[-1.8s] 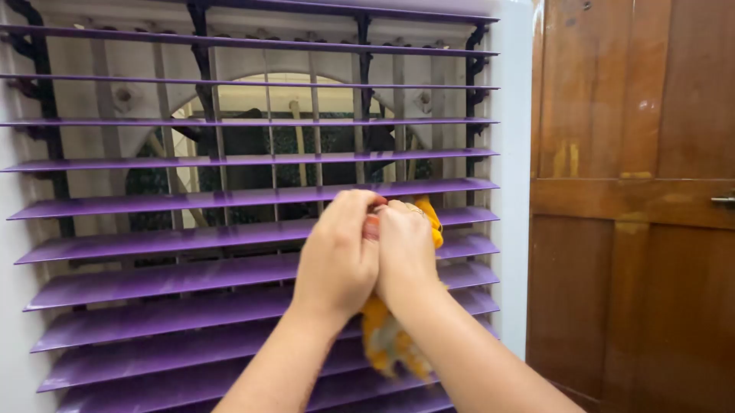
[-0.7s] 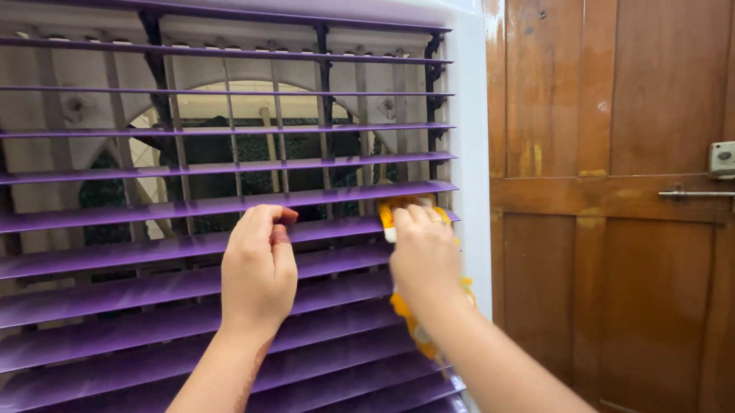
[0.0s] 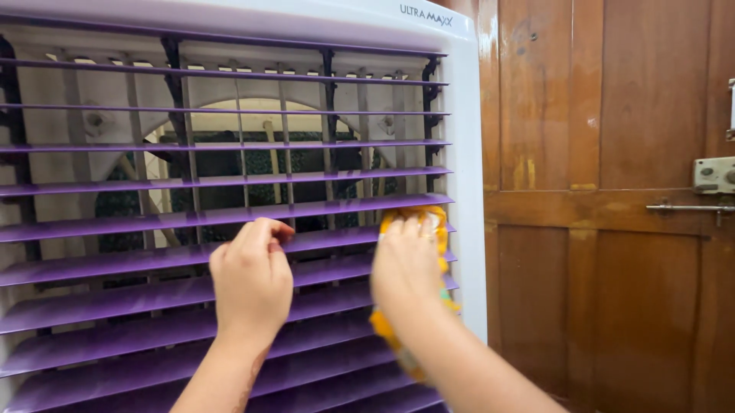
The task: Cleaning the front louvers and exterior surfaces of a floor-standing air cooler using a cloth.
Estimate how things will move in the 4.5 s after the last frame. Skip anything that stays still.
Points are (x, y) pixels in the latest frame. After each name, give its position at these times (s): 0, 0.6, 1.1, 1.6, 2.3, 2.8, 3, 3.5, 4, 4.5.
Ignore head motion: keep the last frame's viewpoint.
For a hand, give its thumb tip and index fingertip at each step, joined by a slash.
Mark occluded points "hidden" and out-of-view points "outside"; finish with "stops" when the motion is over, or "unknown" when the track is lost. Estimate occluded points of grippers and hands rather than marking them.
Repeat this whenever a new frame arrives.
yellow patterned cloth: (413, 275) (263, 300) (212, 306) (45, 320) outside outside outside (47, 369) (70, 396) (203, 338)
left hand: (274, 242)/(285, 239) (83, 246)/(110, 240) outside/(5, 256) outside outside outside outside outside outside (86, 341)/(72, 291)
right hand: (390, 249)/(391, 233) (249, 270)/(229, 243) (186, 281)/(180, 261) outside/(4, 278) outside outside outside outside (33, 342)/(42, 315) (172, 318)/(176, 286)

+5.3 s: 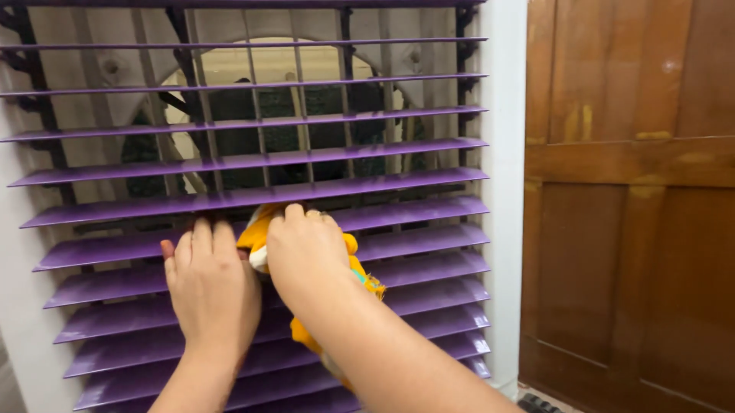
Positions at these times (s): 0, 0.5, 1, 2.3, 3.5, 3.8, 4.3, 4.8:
yellow patterned cloth: (316, 281) (381, 273) (438, 252) (478, 288) (502, 303) (511, 301) (470, 301) (479, 313)
left hand: (244, 254)/(225, 224) (317, 241)/(318, 216) (379, 242)/(378, 215) (428, 240)/(428, 223) (431, 226)/(428, 211) (435, 233)/(431, 217) (418, 239)/(436, 224) (324, 270)/(327, 259)
right hand: (280, 257)/(287, 236) (341, 237)/(340, 226) (411, 235)/(412, 211) (453, 249)/(447, 203) (447, 271)/(446, 258) (459, 273)/(450, 252) (416, 270)/(416, 250) (453, 258)/(442, 244)

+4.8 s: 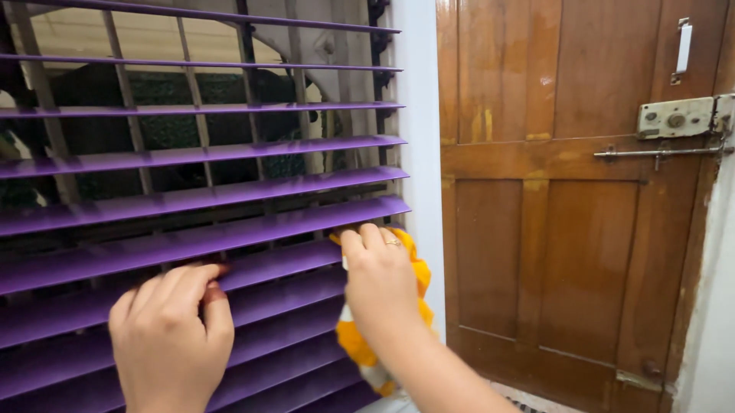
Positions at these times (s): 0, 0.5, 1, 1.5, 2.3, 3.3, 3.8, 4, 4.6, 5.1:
yellow patterned cloth: (385, 310) (281, 316) (201, 333) (55, 365) outside outside outside outside (196, 368) (311, 332)
left hand: (212, 285)/(217, 273) (177, 304)/(169, 279) (37, 337)/(43, 302) outside outside outside outside outside (59, 372)/(45, 336) (209, 325)/(189, 295)
right hand: (358, 258)/(347, 244) (218, 301)/(208, 268) (119, 319)/(117, 283) outside outside outside outside outside (66, 383)/(60, 321) (218, 332)/(210, 283)

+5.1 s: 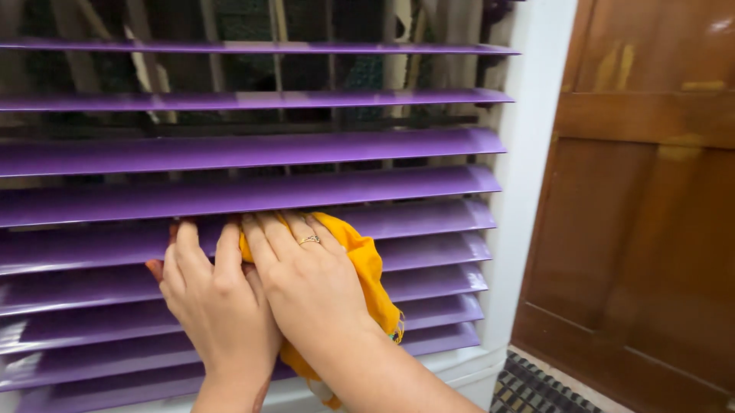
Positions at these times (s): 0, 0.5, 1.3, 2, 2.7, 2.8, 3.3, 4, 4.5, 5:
yellow patterned cloth: (350, 287) (429, 282) (467, 302) (475, 320) (397, 356) (431, 349) (421, 341) (464, 319) (432, 319) (350, 337)
left hand: (249, 255)/(232, 221) (337, 237)/(320, 207) (365, 244)/(354, 231) (365, 228)/(346, 222) (348, 236)/(327, 226) (350, 238)/(324, 231) (338, 235)/(322, 231) (328, 239)/(329, 222) (311, 240)/(314, 216) (358, 318)/(357, 279)
right hand: (253, 265)/(249, 213) (351, 252)/(339, 209) (478, 244)/(460, 207) (408, 293)/(396, 239) (375, 284)/(385, 266) (414, 279)/(423, 260) (338, 278)/(354, 270) (388, 264)/(397, 261) (366, 244)/(366, 249) (353, 222)/(380, 172)

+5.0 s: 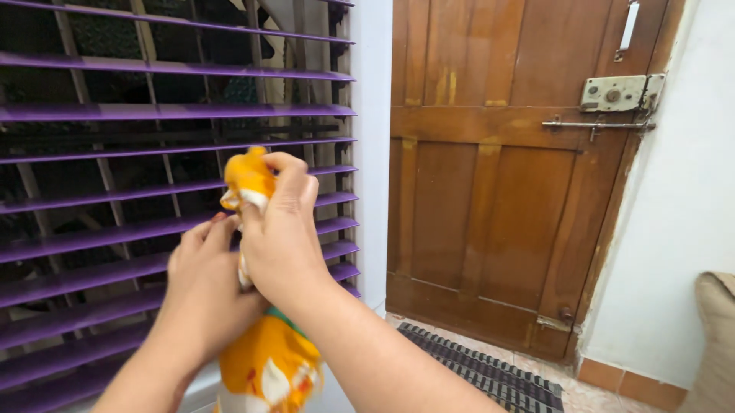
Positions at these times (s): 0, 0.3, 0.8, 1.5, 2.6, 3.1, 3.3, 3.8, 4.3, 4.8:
yellow patterned cloth: (262, 298) (233, 290) (273, 266) (221, 278) (185, 287) (74, 329) (63, 331) outside outside outside
left hand: (267, 287)/(262, 257) (243, 259)/(240, 250) (163, 275)/(174, 261) (160, 283)/(150, 266) (76, 288)/(27, 281) outside outside outside outside outside
right hand: (252, 199)/(269, 159) (234, 286)/(227, 223) (219, 285)/(225, 231) (175, 268)/(168, 244) (127, 260)/(147, 259) (71, 281)/(90, 273) outside/(10, 294) outside outside outside

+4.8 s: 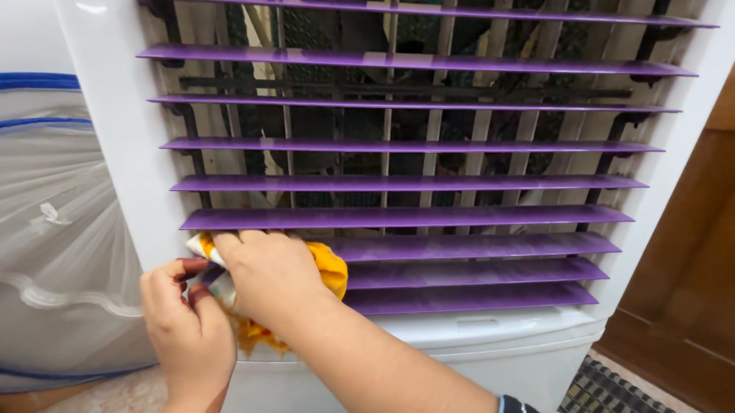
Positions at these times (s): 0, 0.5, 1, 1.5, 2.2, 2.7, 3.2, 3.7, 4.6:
yellow patterned cloth: (285, 281) (307, 286) (356, 285) (401, 283) (497, 298) (525, 294) (633, 289) (657, 309) (646, 311)
left hand: (195, 290)/(197, 267) (202, 291)/(193, 262) (269, 280)/(256, 260) (344, 260)/(317, 237) (414, 266)/(414, 245) (450, 252)/(449, 228) (542, 277)/(557, 245) (569, 269)/(574, 236) (579, 281)/(586, 244)
right hand: (233, 274)/(220, 237) (248, 274)/(249, 258) (302, 281)/(295, 245) (356, 279)/(346, 244) (449, 272)/(442, 240) (465, 263)/(463, 248) (585, 275)/(582, 238) (589, 261)/(586, 240) (598, 272)/(611, 236)

